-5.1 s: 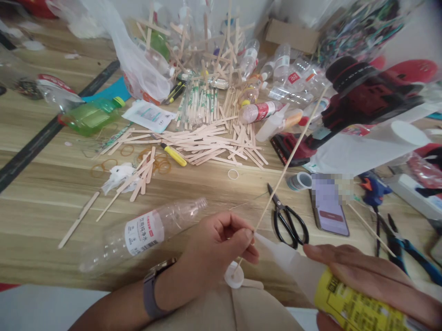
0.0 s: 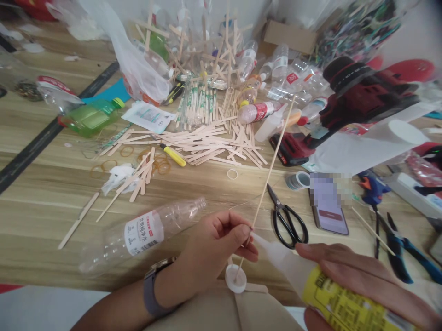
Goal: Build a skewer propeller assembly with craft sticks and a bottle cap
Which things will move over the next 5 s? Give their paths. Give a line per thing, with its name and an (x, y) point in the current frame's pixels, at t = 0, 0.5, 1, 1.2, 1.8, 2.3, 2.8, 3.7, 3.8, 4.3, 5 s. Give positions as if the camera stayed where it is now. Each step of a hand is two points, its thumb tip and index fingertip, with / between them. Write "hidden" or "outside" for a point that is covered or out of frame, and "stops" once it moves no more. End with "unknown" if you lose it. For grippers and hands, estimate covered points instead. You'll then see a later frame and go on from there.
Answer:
wooden skewer propeller with white bottle cap and craft sticks: (257, 214) (255, 214) (252, 214) (249, 215) (247, 220) (245, 217) (248, 212) (255, 218) (256, 219) (257, 220) (261, 223)
small glue bottle with yellow label: hidden hidden (359, 262) (338, 226) (287, 181) (266, 170) (264, 173) stops
left hand: (258, 227)/(251, 233) (257, 226)/(250, 232) (254, 224)/(247, 230) (254, 222)/(246, 228) (258, 222)/(247, 231) (257, 221)/(245, 224) (254, 224)/(248, 228) (261, 232)/(252, 236) (262, 234)/(253, 237) (262, 237)/(255, 242) (260, 248)/(257, 250)

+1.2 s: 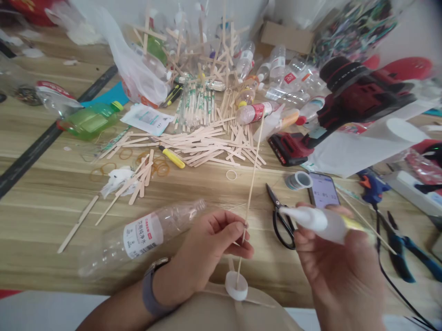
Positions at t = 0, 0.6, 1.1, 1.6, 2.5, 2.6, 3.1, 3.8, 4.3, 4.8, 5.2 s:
wooden skewer propeller with white bottle cap and craft sticks: (247, 216) (245, 222) (243, 218) (246, 214) (253, 220) (254, 220) (255, 221) (259, 225) stops
small glue bottle with yellow label: (334, 226) (286, 181) (264, 170) stops
left hand: (252, 224)/(245, 229) (255, 224)/(245, 233) (254, 222)/(243, 226) (252, 225)/(246, 230) (258, 233)/(250, 238) (260, 236)/(251, 239) (260, 238)/(253, 243) (258, 250)/(255, 251) stops
right hand: (345, 227)/(332, 211) (280, 183)/(281, 168) (257, 177)/(266, 163) (247, 217)/(243, 218) (252, 233)/(260, 231) (253, 234)/(260, 232) (253, 235)/(260, 231) (255, 240)/(260, 237) (254, 240)/(262, 238) (258, 244)/(260, 243) (258, 243)/(259, 242)

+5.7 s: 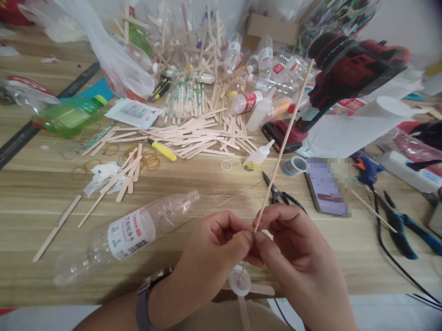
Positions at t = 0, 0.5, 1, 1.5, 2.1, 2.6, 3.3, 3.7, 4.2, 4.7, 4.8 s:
wooden skewer propeller with white bottle cap and craft sticks: (263, 207) (265, 208) (259, 208) (255, 208) (250, 209) (242, 209) (245, 213) (246, 214) (248, 217) stops
left hand: (260, 238)/(256, 242) (262, 241)/(256, 244) (258, 234)/(251, 239) (258, 232)/(250, 233) (255, 227)/(248, 229) (250, 221)/(247, 228) (258, 221)/(253, 232) (262, 224)/(252, 235) (263, 227)/(256, 240) (265, 230)/(258, 231) (265, 231)/(259, 235)
right hand: (257, 228)/(260, 226) (257, 231)/(261, 229) (271, 226)/(272, 229) (282, 220)/(274, 229) (262, 218)/(257, 222) (246, 252)/(259, 273) (248, 258)/(256, 277) (249, 260)/(256, 281) (251, 262)/(262, 287) (254, 269)/(271, 295) (254, 269)/(272, 296)

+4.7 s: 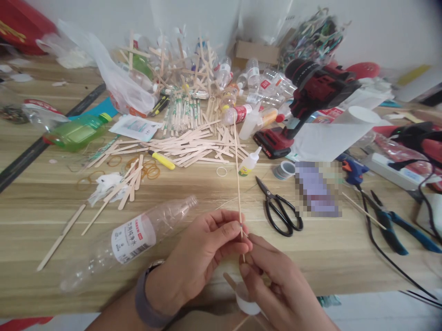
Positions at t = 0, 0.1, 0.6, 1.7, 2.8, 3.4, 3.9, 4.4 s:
wooden skewer propeller with white bottle cap and craft sticks: (240, 216) (241, 217) (241, 217) (240, 220) (235, 214) (170, 204) (143, 203) (158, 210)
left hand: (251, 223)/(247, 227) (252, 224)/(248, 230) (253, 224)/(250, 236) (251, 225)/(251, 235) (246, 219)/(245, 227) (177, 219)/(169, 213) (149, 216)/(135, 207) (164, 211)/(153, 205)
right hand: (247, 264)/(261, 285) (247, 264)/(262, 285) (243, 267)/(258, 289) (239, 266)/(255, 292) (241, 258)/(244, 279) (254, 214)/(247, 219) (228, 214)/(218, 210) (218, 212)/(211, 217)

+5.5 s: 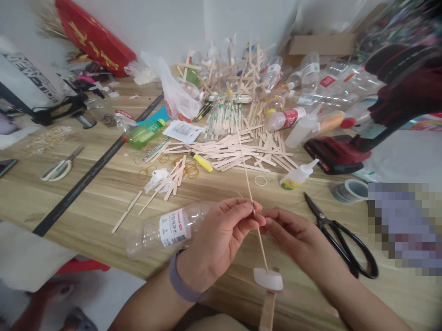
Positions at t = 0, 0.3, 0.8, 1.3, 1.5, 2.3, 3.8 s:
wooden skewer propeller with white bottle cap and craft sticks: (255, 216) (257, 212) (260, 209) (261, 206) (260, 204) (265, 202) (267, 196)
left hand: (258, 205)/(261, 208) (266, 205)/(265, 210) (269, 209)/(271, 215) (270, 217)/(270, 218) (270, 220)/(269, 220) (273, 224)/(272, 225) (276, 225)/(273, 231)
right hand: (261, 219)/(258, 228) (263, 235)/(267, 251) (262, 246)/(268, 260) (260, 244)/(267, 260) (259, 246)/(270, 262) (260, 243)/(275, 263) (259, 241)/(277, 262)

